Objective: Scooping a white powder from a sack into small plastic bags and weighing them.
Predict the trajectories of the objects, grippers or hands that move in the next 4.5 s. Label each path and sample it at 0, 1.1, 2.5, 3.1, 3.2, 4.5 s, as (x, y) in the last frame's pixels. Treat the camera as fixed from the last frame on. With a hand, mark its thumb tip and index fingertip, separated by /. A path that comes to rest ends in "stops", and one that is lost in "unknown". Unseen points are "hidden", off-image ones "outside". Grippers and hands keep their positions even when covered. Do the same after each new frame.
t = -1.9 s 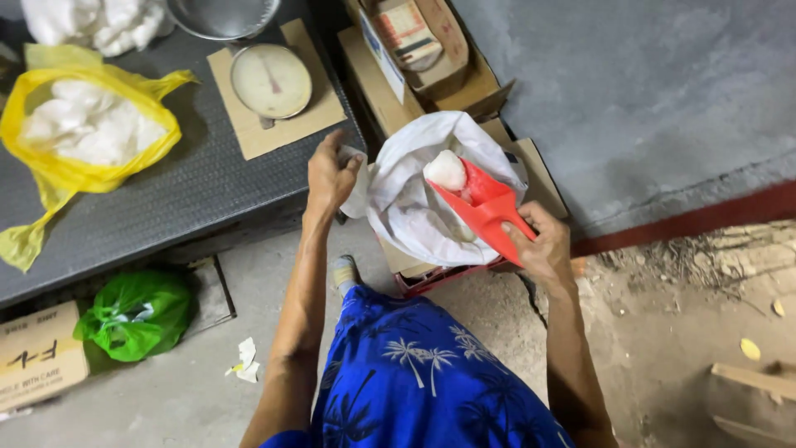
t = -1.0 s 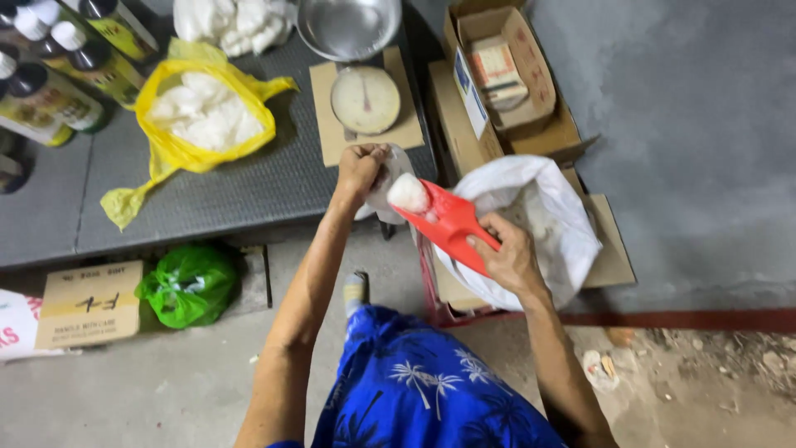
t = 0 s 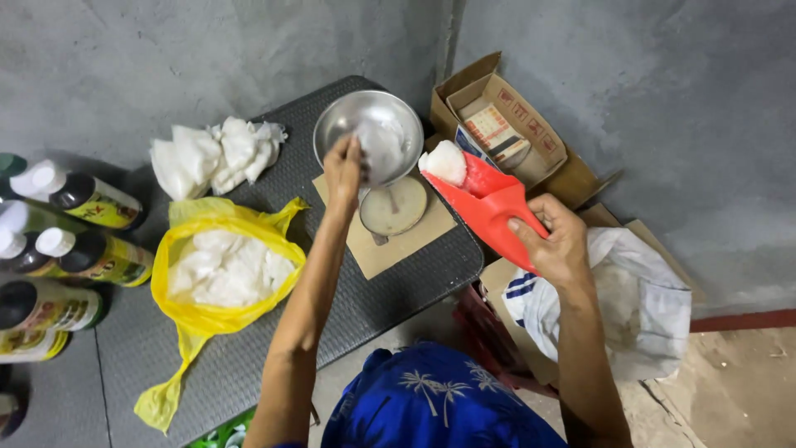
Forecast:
red plastic scoop: (485, 202) (393, 132) (384, 128) (442, 144) (465, 151) (622, 300)
small clear plastic bag: (377, 147) (361, 146) (361, 146) (358, 128) (370, 139) (370, 139)
white woven sack: (609, 302) (609, 302) (609, 302) (609, 302) (609, 302) (598, 291)
left hand: (355, 136)/(364, 138) (341, 136)/(349, 127) (339, 134)/(349, 123) (344, 147)/(314, 128) (349, 148)/(315, 129) (604, 280)/(594, 246)
right hand: (512, 222)/(519, 217) (408, 122)/(400, 116) (412, 132)/(400, 131) (480, 162)/(488, 148) (505, 170)/(515, 156) (641, 316)/(651, 307)

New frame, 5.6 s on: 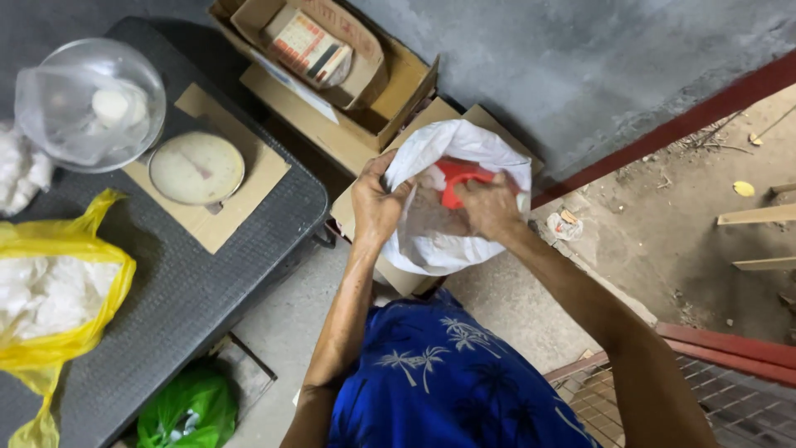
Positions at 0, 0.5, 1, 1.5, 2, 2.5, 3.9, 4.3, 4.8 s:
red plastic scoop: (460, 180) (428, 202) (424, 205) (479, 203) (467, 219) (471, 242) (494, 182) (411, 164) (220, 116)
small clear plastic bag: (82, 109) (82, 109) (82, 109) (82, 109) (82, 109) (82, 109) (82, 109) (82, 109) (128, 119)
white woven sack: (453, 197) (450, 198) (448, 202) (458, 199) (452, 178) (451, 162) (450, 197) (457, 213) (457, 213)
left hand: (414, 180)/(401, 153) (409, 183)/(393, 157) (405, 185)/(392, 163) (409, 202)/(380, 167) (438, 262)/(432, 246) (434, 229)/(435, 229) (402, 257)/(403, 247) (237, 223)/(236, 215) (98, 116)/(78, 116)
right hand: (467, 200)/(463, 189) (447, 206)/(435, 196) (433, 211)/(433, 195) (499, 219)/(510, 214) (487, 234)/(498, 229) (490, 263)/(499, 261) (522, 192)/(533, 183) (440, 169)/(450, 158) (247, 118)/(247, 95)

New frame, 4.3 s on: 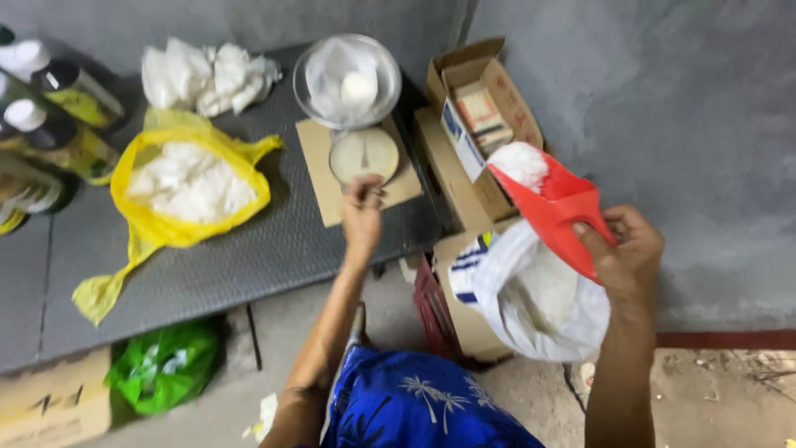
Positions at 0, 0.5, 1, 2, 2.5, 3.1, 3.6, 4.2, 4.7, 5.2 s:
red plastic scoop: (555, 209) (425, 103) (352, 77) (332, 58) (329, 46) (339, 52) (377, 51) (565, 181) (547, 278) (517, 280)
small clear plastic bag: (342, 80) (342, 73) (324, 71) (322, 62) (323, 63) (321, 58) (311, 43) (336, 47) stops
white woven sack: (535, 292) (535, 292) (535, 292) (535, 292) (535, 292) (535, 292) (535, 292) (535, 292) (521, 248) (516, 253)
left hand: (376, 186)/(379, 180) (324, 61)/(306, 55) (326, 40)/(335, 48) (326, 43)/(334, 28) (327, 43)/(333, 23) (325, 47)/(330, 28) (307, 52)/(301, 32) (385, 130)/(373, 110) (472, 264)/(461, 216) (475, 284)/(476, 235)
right hand: (579, 224)/(593, 219) (445, 114)/(456, 98) (369, 83)/(379, 71) (342, 41)/(340, 47) (346, 36)/(340, 42) (359, 40)/(353, 43) (406, 66)/(412, 50) (604, 215)/(623, 210) (569, 288)/(572, 276) (532, 286)/(526, 267)

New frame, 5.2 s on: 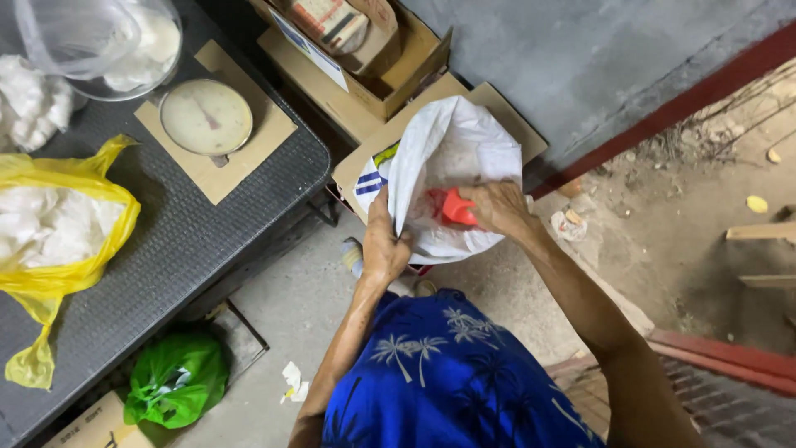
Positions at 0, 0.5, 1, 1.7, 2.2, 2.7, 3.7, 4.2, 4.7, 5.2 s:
red plastic scoop: (453, 207) (444, 195) (458, 197) (466, 191) (472, 185) (471, 182) (492, 183) (491, 175) (499, 164) (498, 159)
white woven sack: (448, 179) (462, 182) (466, 186) (477, 181) (457, 164) (461, 172) (447, 150) (438, 154) (408, 137) (428, 149)
left hand: (404, 231)/(385, 183) (415, 233)/(399, 182) (420, 233)/(403, 187) (454, 229)/(444, 178) (405, 200)/(382, 156) (422, 212)/(402, 167) (405, 183)/(375, 148) (458, 242)/(452, 228) (430, 189)/(440, 208) (452, 196)/(466, 211)
right hand: (469, 207)/(457, 190) (456, 198)/(452, 178) (467, 201)/(471, 191) (467, 200)/(461, 191) (494, 197)/(502, 187) (487, 199)/(494, 196) (509, 201)/(519, 201) (512, 193)/(522, 193) (524, 181)/(533, 180) (518, 180)/(530, 178)

